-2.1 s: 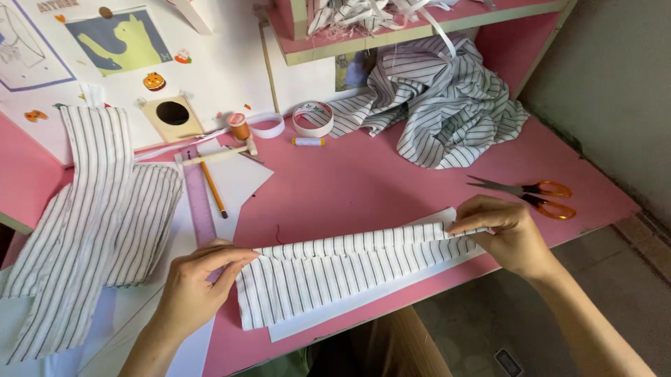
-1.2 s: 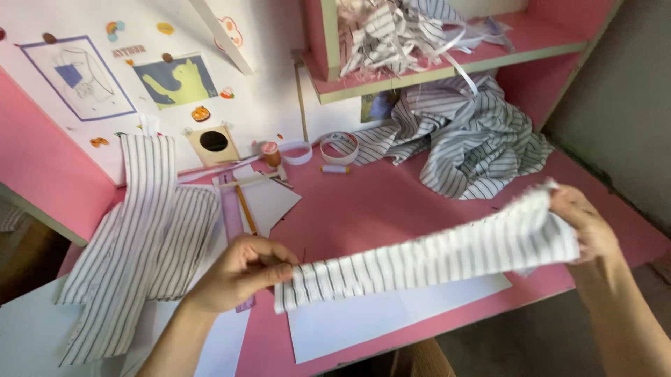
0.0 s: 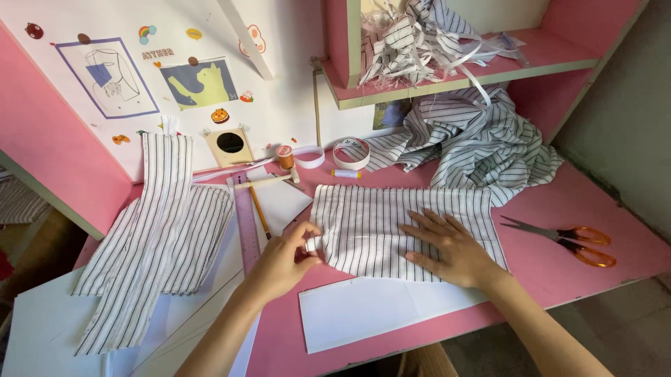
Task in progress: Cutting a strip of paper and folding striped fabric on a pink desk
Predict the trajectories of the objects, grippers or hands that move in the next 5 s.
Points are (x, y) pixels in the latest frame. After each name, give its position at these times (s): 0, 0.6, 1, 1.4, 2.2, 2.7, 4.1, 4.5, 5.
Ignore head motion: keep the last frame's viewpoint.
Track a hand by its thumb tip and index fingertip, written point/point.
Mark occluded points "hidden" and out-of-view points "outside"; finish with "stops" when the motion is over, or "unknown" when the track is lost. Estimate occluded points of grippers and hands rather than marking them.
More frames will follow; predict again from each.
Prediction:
rectangular striped fabric piece: (398, 230) (402, 233) (402, 233) (402, 233) (402, 233) (385, 252) (378, 274) (371, 277) (371, 277)
wide white paper strip: (393, 307) (393, 307) (393, 307) (393, 307) (393, 307) (393, 307) (595, 163) (339, 210) (327, 233)
left hand: (320, 263)/(319, 236) (300, 278)/(301, 268) (338, 259)/(343, 246) (312, 271)/(313, 270) (379, 68)/(385, 78) (378, 197)/(382, 192) (393, 329)/(404, 274) (263, 204)/(305, 187) (286, 248)/(304, 231)
right hand: (406, 255)/(401, 227) (404, 253)/(402, 229) (406, 255)/(403, 229) (408, 258)/(399, 233) (389, 258)/(367, 248) (398, 237)/(390, 227) (531, 204)/(550, 249) (360, 215)/(338, 213) (435, 160)/(407, 158)

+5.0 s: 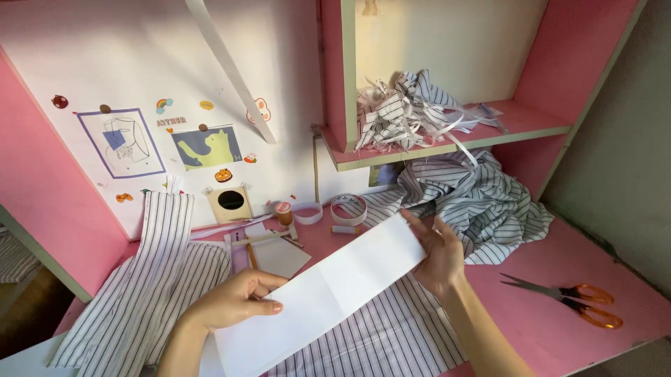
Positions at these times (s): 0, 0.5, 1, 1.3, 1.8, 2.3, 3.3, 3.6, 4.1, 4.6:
wide white paper strip: (327, 293) (293, 290) (260, 302) (248, 310) (242, 315) (247, 316) (254, 317) (254, 318) (253, 312) (278, 292)
left hand: (284, 309)/(303, 291) (245, 285)/(244, 284) (340, 280)/(341, 259) (327, 273)/(332, 273) (322, 276)/(328, 275) (337, 288)/(341, 280) (341, 291)/(341, 290) (339, 292)/(338, 292) (342, 298)/(341, 298) (350, 320)/(344, 324)
right hand: (431, 217)/(404, 215) (371, 257)/(369, 255) (345, 265)/(341, 282) (371, 253)/(365, 276) (361, 289)/(352, 273) (354, 288)/(347, 287) (351, 293)/(346, 296) (352, 295)/(348, 298) (354, 284)/(350, 285) (370, 263)/(367, 265)

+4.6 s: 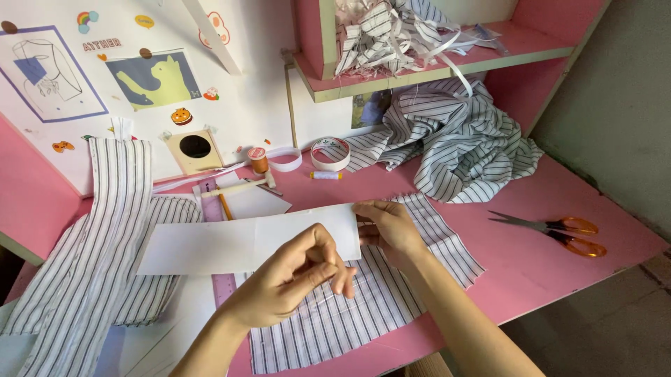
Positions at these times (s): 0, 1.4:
wide white paper strip: (253, 242) (234, 244)
left hand: (333, 265)/(326, 269) (319, 224)/(325, 217)
right hand: (354, 207)/(350, 210) (338, 220)/(332, 219)

